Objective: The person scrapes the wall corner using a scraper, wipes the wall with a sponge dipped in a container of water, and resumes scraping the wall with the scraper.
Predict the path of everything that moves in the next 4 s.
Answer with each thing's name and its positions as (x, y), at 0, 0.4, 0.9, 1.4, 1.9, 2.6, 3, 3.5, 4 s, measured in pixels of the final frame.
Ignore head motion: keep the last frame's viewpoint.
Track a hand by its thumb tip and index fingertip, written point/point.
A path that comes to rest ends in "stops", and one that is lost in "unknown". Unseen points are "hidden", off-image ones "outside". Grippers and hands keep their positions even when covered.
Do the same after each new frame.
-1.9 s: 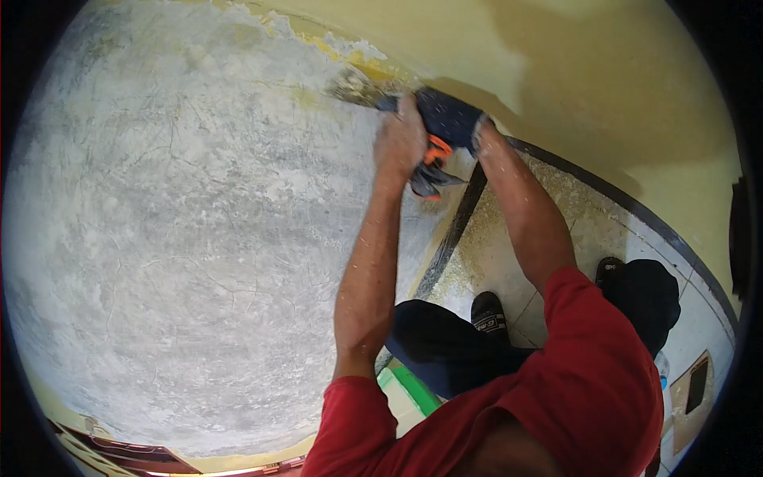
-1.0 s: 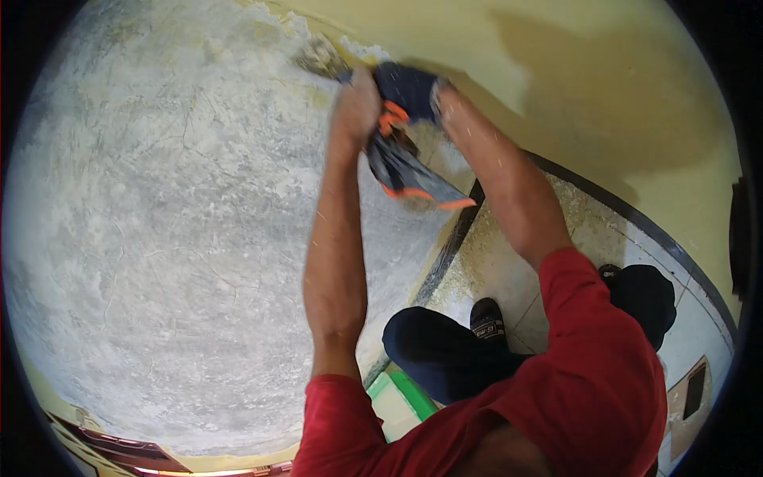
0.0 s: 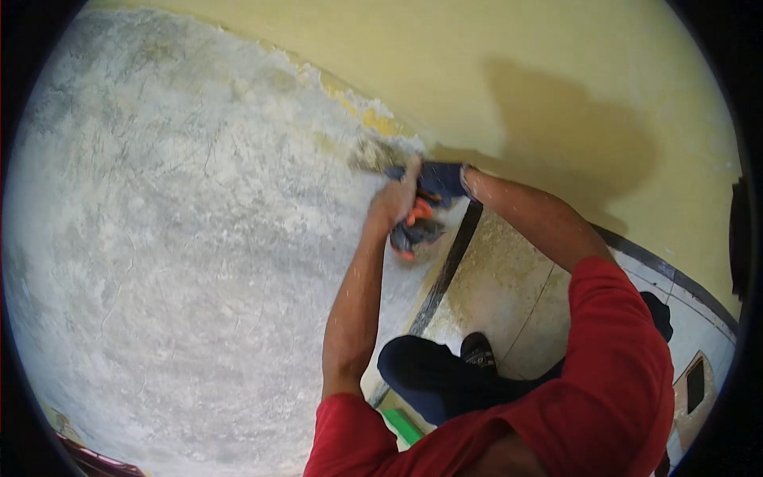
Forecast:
metal scraper with wooden handle: (386, 165) (462, 244) (483, 290) (482, 292) (461, 334) (439, 357) (434, 394) (442, 390) (439, 391)
grey rag with orange trim: (414, 227) (296, 128) (413, 128) (313, 69) (357, 260) outside outside outside (366, 468)
left hand: (417, 164)/(406, 187) (268, 85)/(233, 95) (410, 137)/(402, 123) (299, 79)/(291, 62) (350, 266)/(334, 249) outside outside outside (357, 467)/(355, 468)
right hand: (405, 177)/(408, 189) (466, 245)/(494, 254) (488, 297)/(512, 295) (486, 297)/(508, 293) (466, 334)/(483, 324) (443, 357)/(456, 348) (444, 391)/(444, 389) (446, 390)/(458, 381) (444, 391)/(457, 380)

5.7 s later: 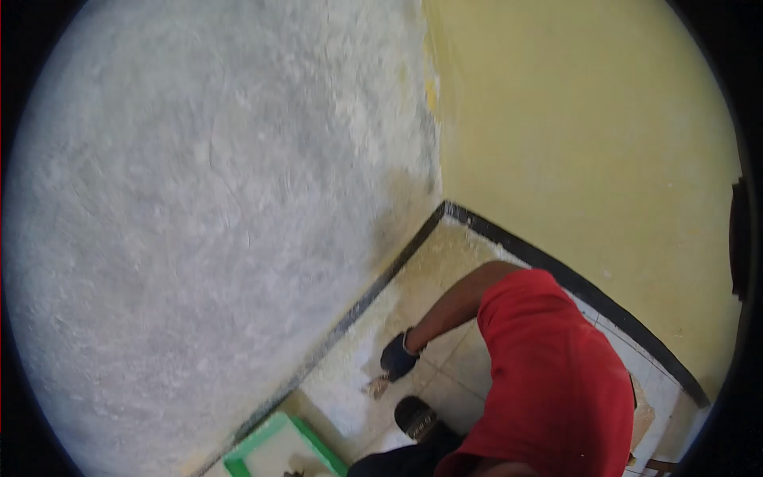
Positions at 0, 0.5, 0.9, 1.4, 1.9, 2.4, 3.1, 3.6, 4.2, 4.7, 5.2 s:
metal scraper with wooden handle: hidden (383, 372) (389, 367) (391, 368) (406, 357) (408, 328) (432, 320) (433, 321) (431, 321) (433, 332) (446, 263)
grey rag with orange trim: hidden outside outside outside hidden (422, 4) outside (414, 105) (436, 167) outside (438, 175)

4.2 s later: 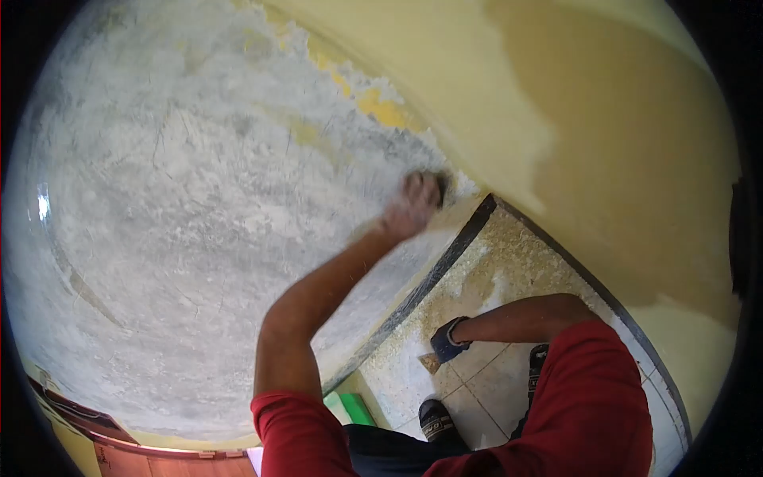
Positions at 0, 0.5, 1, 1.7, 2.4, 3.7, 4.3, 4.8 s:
metal scraper with wooden handle: (433, 359) (432, 370) (453, 306) (373, 188) (396, 180) (402, 173) (395, 164) (405, 173)
grey rag with orange trim: (436, 187) (207, 15) (412, 226) (373, 242) (397, 247) (417, 264) (423, 260) (431, 269)
left hand: (421, 192)/(424, 172) (238, 12)/(194, 15) (406, 224)/(393, 205) (330, 210)/(349, 208) (398, 192)/(406, 201) (427, 204)/(425, 223) (421, 200)/(425, 219) (425, 204)/(433, 226)
right hand: (447, 361)/(459, 353) (442, 368)/(455, 363) (466, 317)/(476, 318) (383, 213)/(383, 210) (415, 216)/(412, 197) (418, 206)/(414, 194) (417, 212)/(421, 203) (419, 213)/(424, 206)

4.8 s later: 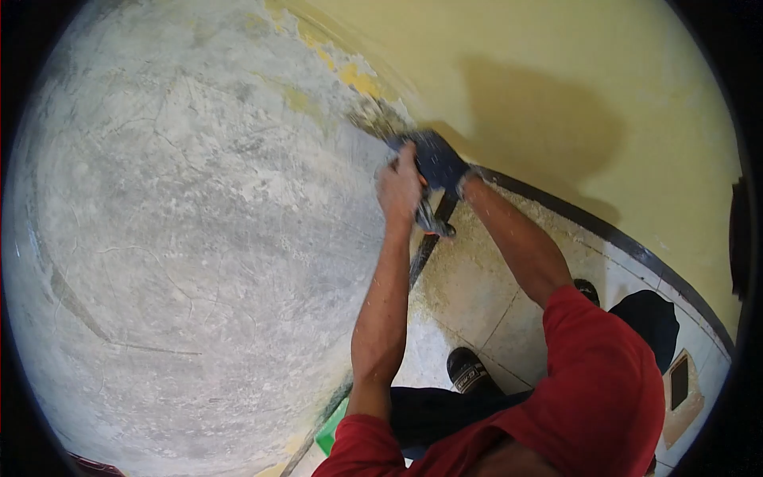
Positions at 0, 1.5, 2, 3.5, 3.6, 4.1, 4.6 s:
metal scraper with wooden handle: (387, 129) (372, 107) (380, 111) (403, 131) (405, 132) (408, 128) (403, 134)
grey rag with orange trim: (428, 211) (429, 198) (436, 184) (449, 220) (449, 225) (457, 204) (453, 209)
left hand: (412, 147)/(420, 174) (405, 125)/(415, 155) (418, 125)/(425, 152) (431, 144)/(435, 169) (434, 151)/(435, 172) (435, 135)/(442, 158) (428, 144)/(431, 166)
right hand: (405, 163)/(408, 159) (409, 158)/(411, 144) (420, 149)/(423, 138) (431, 163)/(430, 155) (432, 168)/(431, 159) (433, 162)/(433, 148) (421, 165)/(423, 146)

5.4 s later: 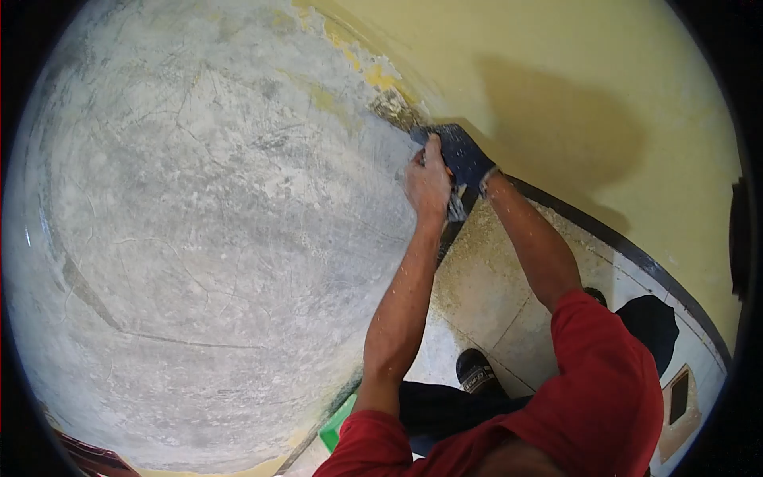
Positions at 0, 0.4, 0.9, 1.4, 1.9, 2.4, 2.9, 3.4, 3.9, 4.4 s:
metal scraper with wooden handle: (405, 119) (388, 110) (365, 92) (348, 60) (371, 82) (359, 70) (365, 75) (348, 69) (356, 70) (367, 85)
grey rag with orange trim: (455, 203) (451, 204) (430, 204) (421, 157) (449, 172) (448, 172) (434, 173) (399, 187) (439, 160) (441, 174)
left hand: (428, 131)/(437, 160) (413, 119)/(426, 147) (396, 111)/(410, 146) (383, 78)/(399, 112) (395, 80)/(417, 113) (389, 76)/(408, 100) (388, 89)/(402, 118) (366, 84)/(379, 112) (401, 72)/(418, 106) (402, 87)/(424, 103)
right hand: (420, 153)/(423, 139) (414, 142)/(417, 132) (396, 138)/(399, 129) (392, 110)/(392, 98) (405, 105)/(397, 95) (407, 114)/(398, 101) (399, 128)/(402, 118) (374, 125)/(367, 107) (402, 118)/(410, 110) (402, 118)/(401, 111)

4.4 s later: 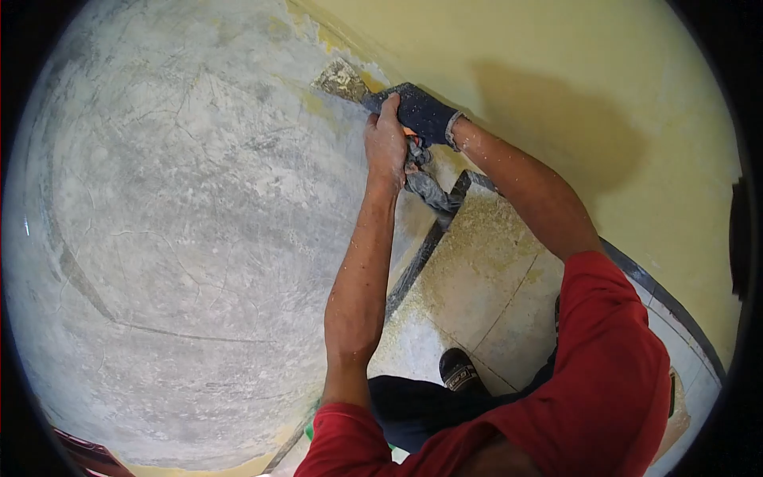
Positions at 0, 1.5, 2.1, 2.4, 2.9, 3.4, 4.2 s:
metal scraper with wooden handle: (355, 91) outside (426, 149) (409, 127) (419, 144) (410, 138) (412, 135)
grey rag with orange trim: (422, 176) (340, 83) (473, 222) (465, 207) (466, 224) (460, 227) (464, 205)
left hand: (388, 94)/(408, 109) outside/(298, 7) (457, 159)/(451, 174) (439, 137)/(439, 152) (444, 150)/(446, 163) (440, 152)/(433, 166) (442, 147)/(441, 164)
right hand: (389, 123)/(388, 116) (302, 32)/(293, 26) (444, 174)/(438, 165) (433, 163)/(428, 147) (440, 169)/(435, 160) (436, 173)/(428, 160) (441, 175)/(442, 167)

